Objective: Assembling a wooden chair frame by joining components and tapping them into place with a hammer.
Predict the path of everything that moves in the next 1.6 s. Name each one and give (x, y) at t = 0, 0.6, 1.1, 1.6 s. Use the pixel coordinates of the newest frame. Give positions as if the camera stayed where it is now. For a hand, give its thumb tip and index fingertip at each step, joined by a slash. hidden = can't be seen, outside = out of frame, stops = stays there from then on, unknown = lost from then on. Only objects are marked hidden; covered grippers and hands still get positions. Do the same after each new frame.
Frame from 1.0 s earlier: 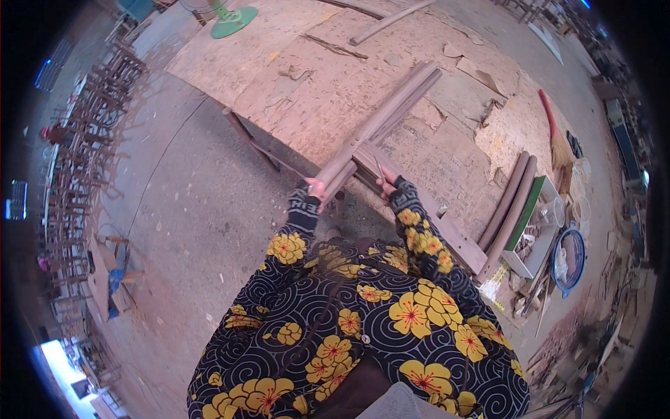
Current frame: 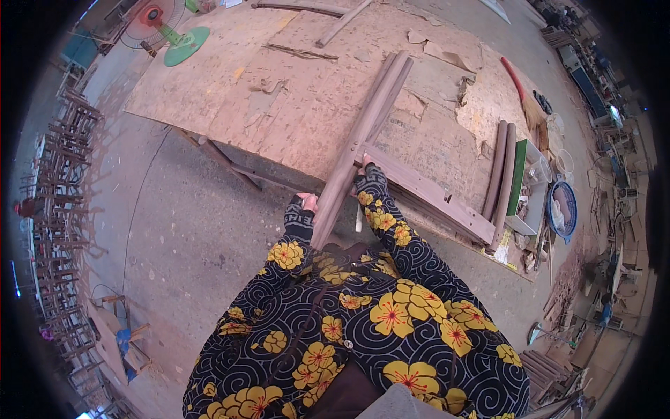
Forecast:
thin pale stick tool: (359, 217) (357, 222) (422, 171) (496, 187)
left hand: (312, 197)/(313, 199) (311, 197)/(313, 199) (306, 199)/(298, 197) (299, 208)/(288, 204)
right hand: (360, 171)/(363, 157) (357, 176)/(360, 161) (407, 172)/(411, 162) (494, 200)/(500, 198)

